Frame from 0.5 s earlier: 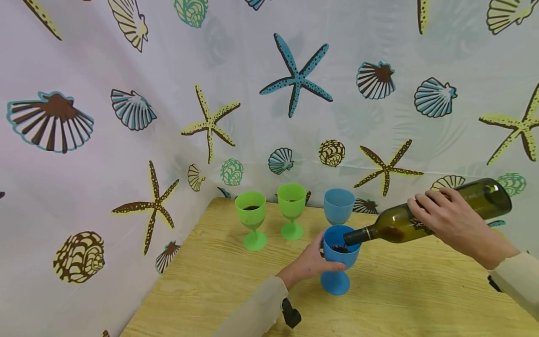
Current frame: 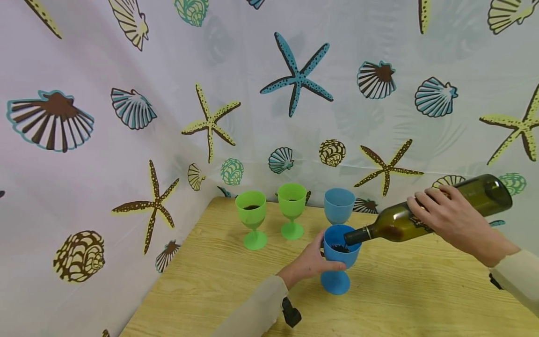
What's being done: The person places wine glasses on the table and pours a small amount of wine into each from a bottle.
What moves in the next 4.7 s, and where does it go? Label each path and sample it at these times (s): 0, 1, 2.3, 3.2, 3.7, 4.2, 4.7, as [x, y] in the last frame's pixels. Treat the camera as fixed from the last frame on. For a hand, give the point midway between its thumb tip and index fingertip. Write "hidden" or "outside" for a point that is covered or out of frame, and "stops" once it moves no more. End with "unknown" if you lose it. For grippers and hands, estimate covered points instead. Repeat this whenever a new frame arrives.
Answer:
dark green wine bottle: [436, 211] [427, 243] [438, 262] [434, 238] [429, 227] [422, 227] [422, 223]
blue plastic wine glass: [340, 258] [340, 257] [338, 254] [338, 245] stops
right hand: [389, 202] [391, 236] [404, 253] [401, 230] [396, 220] [390, 220] [390, 216]

